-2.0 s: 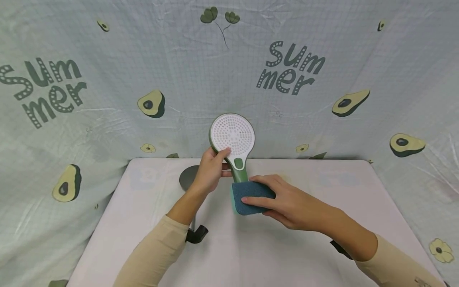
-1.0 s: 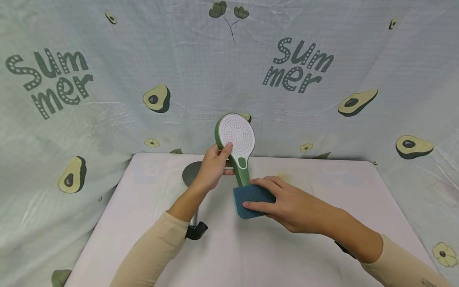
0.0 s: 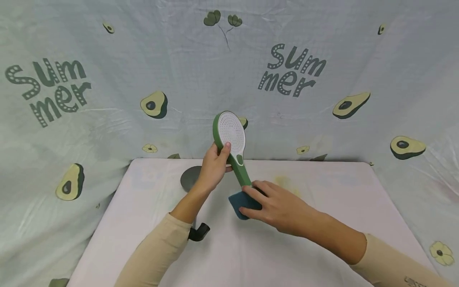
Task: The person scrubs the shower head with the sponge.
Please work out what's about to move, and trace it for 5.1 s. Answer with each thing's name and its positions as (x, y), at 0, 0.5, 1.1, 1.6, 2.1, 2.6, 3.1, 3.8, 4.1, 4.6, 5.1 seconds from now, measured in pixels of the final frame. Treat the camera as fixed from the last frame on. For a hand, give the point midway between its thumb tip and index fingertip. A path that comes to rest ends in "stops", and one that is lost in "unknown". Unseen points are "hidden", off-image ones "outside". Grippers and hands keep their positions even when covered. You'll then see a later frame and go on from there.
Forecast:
green shower head: (235, 151) (235, 151) (232, 151) (226, 146) (234, 150) (222, 146) stops
blue and teal sponge: (245, 203) (249, 182) (253, 157) (266, 188) (256, 152) (268, 185) (248, 199) (263, 184) (264, 183) (243, 201) (264, 183)
left hand: (227, 141) (224, 143) (221, 145) (214, 140) (221, 143) (211, 141) (212, 145) stops
right hand: (250, 212) (246, 193) (251, 164) (267, 189) (255, 160) (267, 193) (250, 210) (259, 196) (260, 193) (244, 209) (262, 190)

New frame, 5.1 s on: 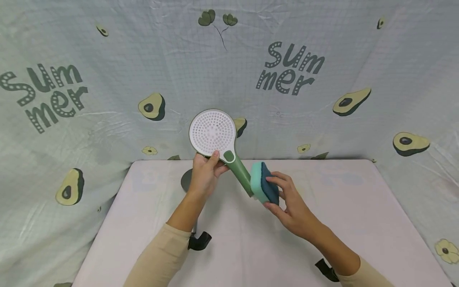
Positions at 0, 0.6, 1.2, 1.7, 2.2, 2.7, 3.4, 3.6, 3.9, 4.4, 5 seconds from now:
green shower head: (223, 148) (226, 154) (230, 159) (224, 157) (229, 157) (238, 160) (235, 162) (233, 161) (234, 157) (231, 154) (227, 158)
blue and teal sponge: (264, 183) (269, 178) (268, 178) (267, 180) (265, 181) (259, 163) (249, 192) (247, 208) (248, 179) (248, 161) (244, 195)
left hand: (213, 145) (212, 143) (212, 144) (231, 153) (229, 155) (235, 160) (229, 157) (225, 154) (226, 155) (227, 154) (221, 152)
right hand: (262, 191) (269, 184) (266, 185) (266, 188) (263, 188) (256, 169) (245, 199) (246, 213) (245, 186) (245, 170) (242, 202)

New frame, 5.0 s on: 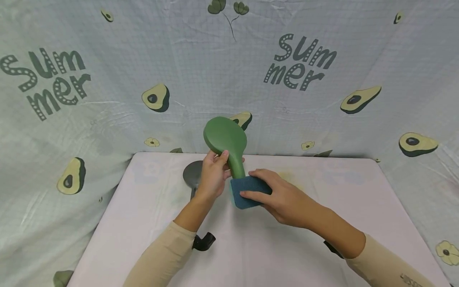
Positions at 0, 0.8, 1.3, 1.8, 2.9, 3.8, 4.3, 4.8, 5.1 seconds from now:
green shower head: (232, 153) (236, 152) (235, 148) (233, 150) (232, 141) (229, 144) (228, 146) stops
blue and teal sponge: (249, 191) (241, 205) (245, 176) (246, 206) (263, 190) (258, 181) (253, 197) (255, 197) (264, 186)
left hand: (226, 147) (230, 149) (232, 149) (227, 145) (224, 139) (220, 138) (218, 137) (216, 142) (216, 142)
right hand: (247, 198) (244, 210) (245, 183) (244, 212) (262, 193) (259, 186) (252, 207) (253, 205) (266, 194)

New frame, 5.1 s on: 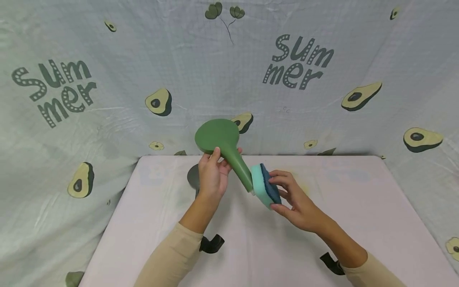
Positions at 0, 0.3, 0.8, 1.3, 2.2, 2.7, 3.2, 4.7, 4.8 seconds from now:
green shower head: (227, 149) (231, 149) (228, 145) (233, 146) (239, 160) (253, 177) (259, 184) (267, 187) (267, 187)
blue and teal sponge: (265, 186) (255, 198) (262, 185) (247, 202) (287, 180) (303, 181) (305, 186) stops
left hand: (216, 143) (216, 142) (214, 141) (219, 141) (231, 155) (241, 174) (248, 181) stops
right hand: (267, 194) (254, 206) (261, 196) (247, 208) (285, 189) (299, 189) (301, 193) (300, 196) (299, 196)

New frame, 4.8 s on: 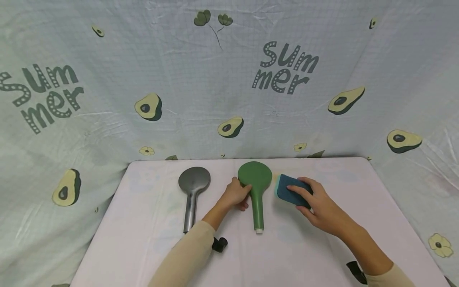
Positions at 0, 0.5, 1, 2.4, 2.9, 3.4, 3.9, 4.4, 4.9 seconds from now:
blue and teal sponge: (294, 191) (290, 188) (277, 192) (268, 202) (271, 200) (273, 191) (269, 179) (264, 170) (258, 162)
gray shower head: (193, 193) (193, 193) (193, 193) (192, 195) (195, 191) (197, 176) (214, 160) (236, 155) (252, 134)
left hand: (241, 183) (232, 178) (211, 182) (190, 200) (194, 195) (199, 184) (217, 175) (239, 176) (250, 175)
right hand: (289, 198) (285, 196) (273, 199) (264, 209) (267, 206) (269, 199) (267, 188) (260, 181) (254, 172)

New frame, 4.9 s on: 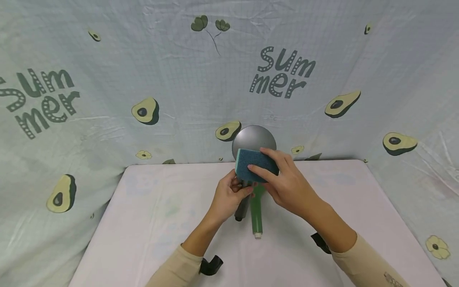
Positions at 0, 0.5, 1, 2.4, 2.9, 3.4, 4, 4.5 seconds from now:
blue and teal sponge: (256, 166) (264, 132) (248, 166) (246, 166) (275, 128) (251, 167) (273, 138) (246, 171)
gray shower head: (251, 144) (252, 169) (256, 144) (248, 143) (245, 160) (242, 143) (242, 161) (248, 148)
left hand: (248, 178) (251, 185) (244, 182) (241, 176) (241, 175) (238, 172) (240, 176) (239, 179)
right hand: (253, 176) (258, 142) (243, 175) (240, 176) (269, 137) (246, 177) (266, 147) (240, 181)

